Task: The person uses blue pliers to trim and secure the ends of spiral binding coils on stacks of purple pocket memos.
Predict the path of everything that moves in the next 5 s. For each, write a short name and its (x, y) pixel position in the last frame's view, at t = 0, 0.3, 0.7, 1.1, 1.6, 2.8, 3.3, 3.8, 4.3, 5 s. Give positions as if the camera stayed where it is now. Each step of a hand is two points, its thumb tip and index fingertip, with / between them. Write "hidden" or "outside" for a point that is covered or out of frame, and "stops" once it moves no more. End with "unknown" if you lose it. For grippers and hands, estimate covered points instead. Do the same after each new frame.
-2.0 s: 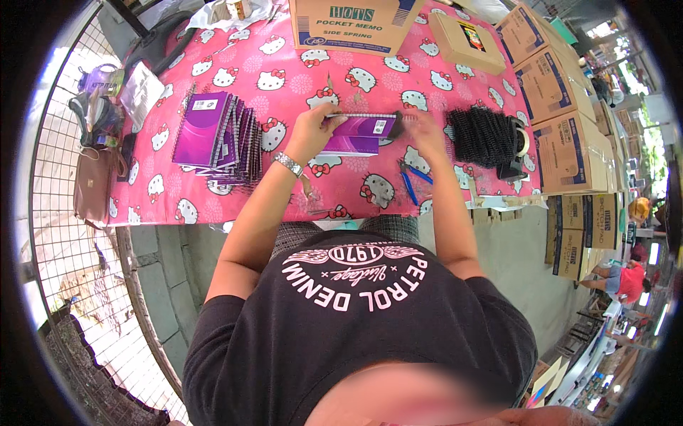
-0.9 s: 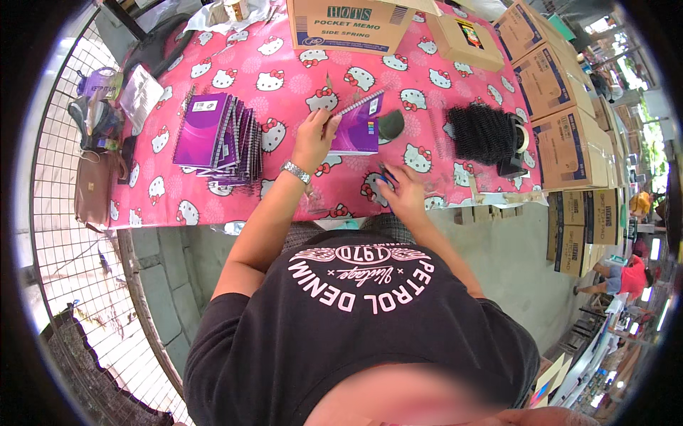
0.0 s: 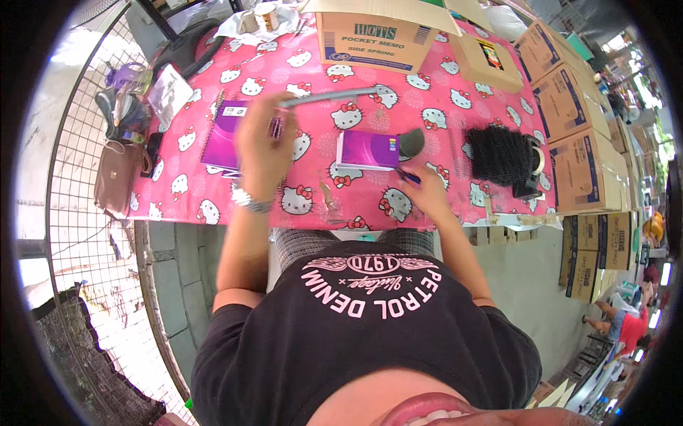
blue pliers: (409, 177) (418, 201) stops
dark green rubber pad: (412, 142) (412, 142) (412, 142) (412, 142) (412, 142) (412, 142) (408, 138) (413, 142) (391, 140) (422, 144)
purple pocket memo: (326, 97) (224, 151) (232, 134) stops
purple pocket memo: (369, 148) (369, 148) (369, 148) (371, 146) (367, 145) (370, 146) (366, 145) (372, 148) (372, 150) (382, 142)
black spiral coil: hidden hidden hidden (444, 134) (390, 145) (392, 153) (392, 164) (400, 162) (383, 146) (384, 131)
left hand: (291, 114)/(291, 100) (232, 102)/(235, 92) (350, 144)/(354, 125) (367, 169)/(377, 156) (377, 141)/(373, 135) (377, 157)/(379, 145) (375, 159)/(369, 145) (383, 162)/(378, 142) (374, 153)/(371, 134) (363, 139)/(357, 130)
right hand: (401, 183)/(404, 170) (421, 165)/(427, 158) (445, 147)/(451, 143) (443, 137)/(442, 134) (388, 145)/(384, 138) (392, 163)/(396, 143) (405, 148)/(406, 139) (423, 150)/(403, 139) (408, 146)/(394, 132) (421, 159)/(431, 143)

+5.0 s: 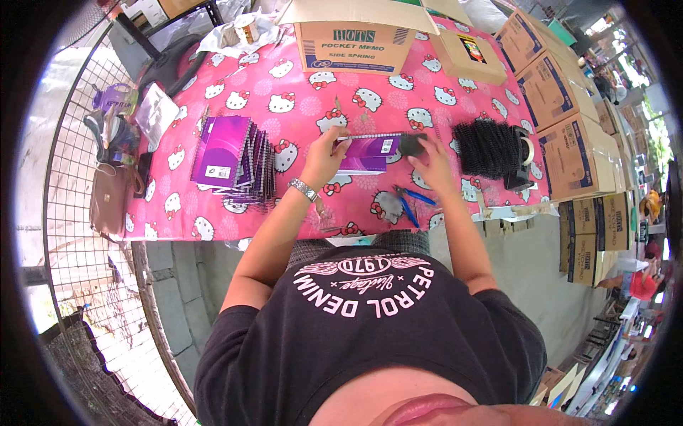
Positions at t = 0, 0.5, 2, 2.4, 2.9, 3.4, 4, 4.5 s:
blue pliers: (410, 202) (396, 195) (416, 195) stops
purple pocket memo: (370, 146) (370, 146) (218, 146) stops
purple pocket memo: (363, 164) (363, 164) (363, 164) (358, 152) (364, 146) (363, 148) stops
black spiral coil: (371, 135) (371, 139) (200, 143) stops
black spiral coil: hidden hidden hidden (445, 140) (396, 148) (396, 150) (396, 143) (390, 144)
left hand: (351, 145)/(345, 136) (352, 143)/(347, 137) (203, 153)/(193, 146) (358, 174)/(365, 163) (363, 149)/(362, 140) (369, 150)/(361, 142) (377, 154)/(377, 142) (374, 155)/(369, 143)
right hand: (411, 160)/(420, 143) (394, 206)/(403, 182) (434, 147)/(444, 140) (442, 140)/(441, 129) (396, 153)/(393, 139) (391, 155)/(391, 145) (393, 151)/(394, 134) (397, 145)/(408, 133)

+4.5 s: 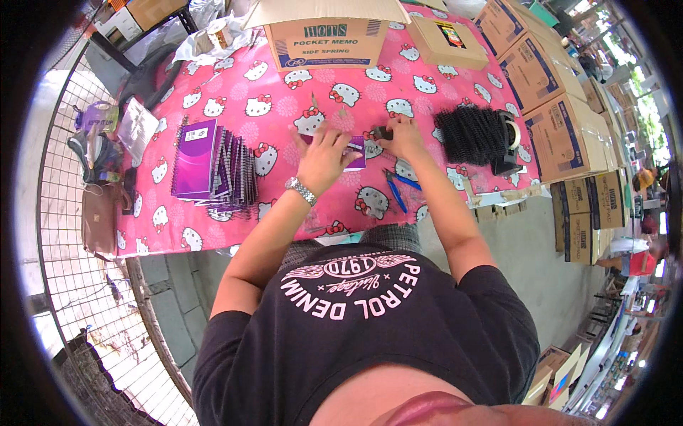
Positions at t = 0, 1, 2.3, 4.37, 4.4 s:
purple pocket memo: (334, 146) (343, 154) (340, 140) (192, 159) (192, 159)
black spiral coil: (368, 138) (362, 153) (339, 128) hidden hidden
left hand: (353, 151)/(347, 140) (353, 160)/(345, 142) (319, 141)/(313, 135) (316, 169)/(324, 173) (316, 169)/(323, 173)
right hand: (377, 137)/(387, 125) (380, 146)/(362, 138) (390, 171)/(403, 150) (326, 131)/(332, 126) (329, 133)/(334, 128)

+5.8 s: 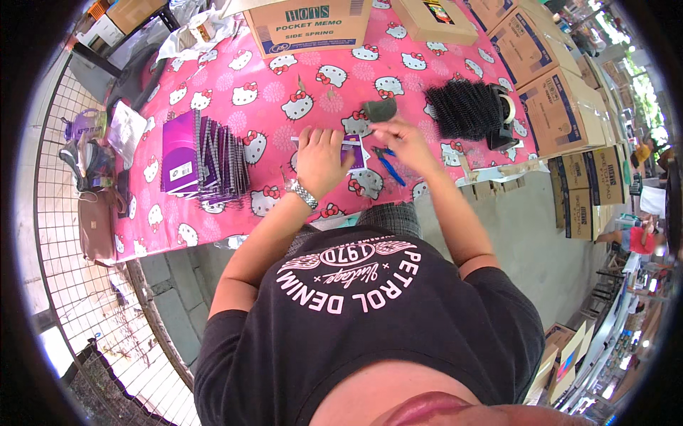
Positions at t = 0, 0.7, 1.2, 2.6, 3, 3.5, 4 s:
dark green rubber pad: (380, 110) (380, 110) (376, 109) (371, 138) (375, 131) (366, 141) (368, 141)
purple pocket memo: (331, 146) (327, 141) (329, 143) (341, 151) (362, 150) (348, 158) (351, 158)
black spiral coil: (374, 131) (369, 135) (361, 144) (356, 149) (362, 144) (350, 147) (357, 150)
left hand: (349, 151)/(339, 139) (357, 148)/(348, 135) (352, 152)/(352, 140) (348, 158)/(338, 139) (339, 145)/(340, 133) (333, 144)/(332, 132) (334, 145)/(334, 136)
right hand: (384, 133)/(379, 125) (371, 150)/(365, 137) (369, 123)/(374, 113) (380, 148)/(363, 136) (373, 146)/(360, 132) (362, 152)/(346, 131) (357, 147)/(344, 136)

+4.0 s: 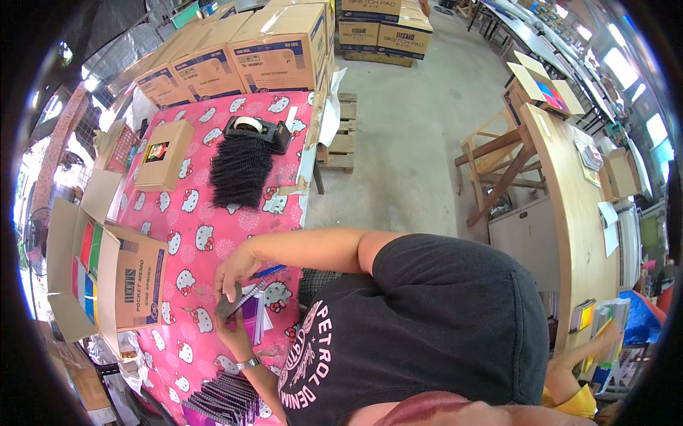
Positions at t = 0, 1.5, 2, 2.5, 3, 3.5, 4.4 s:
blue pliers: (269, 271) (269, 271) (269, 271) (269, 271) (267, 266) (258, 313) (256, 308)
dark green rubber pad: (227, 305) (235, 258) stops
purple pocket memo: (246, 309) (229, 303) (229, 302) (228, 305) (228, 300) (228, 288) (224, 288)
black spiral coil: (243, 298) (219, 303) (220, 302) (218, 304) (218, 301) (220, 289) (217, 289)
left hand: (238, 311)/(230, 309) (220, 324)/(219, 322) (225, 322)/(217, 321) (223, 326)/(216, 325) (229, 323)/(227, 322) stops
right hand: (235, 306)/(227, 309) (275, 283)/(253, 259) (276, 283)/(254, 260) (276, 284)/(254, 261) (275, 280)/(264, 259) (273, 320)/(242, 302) (270, 316)/(240, 299)

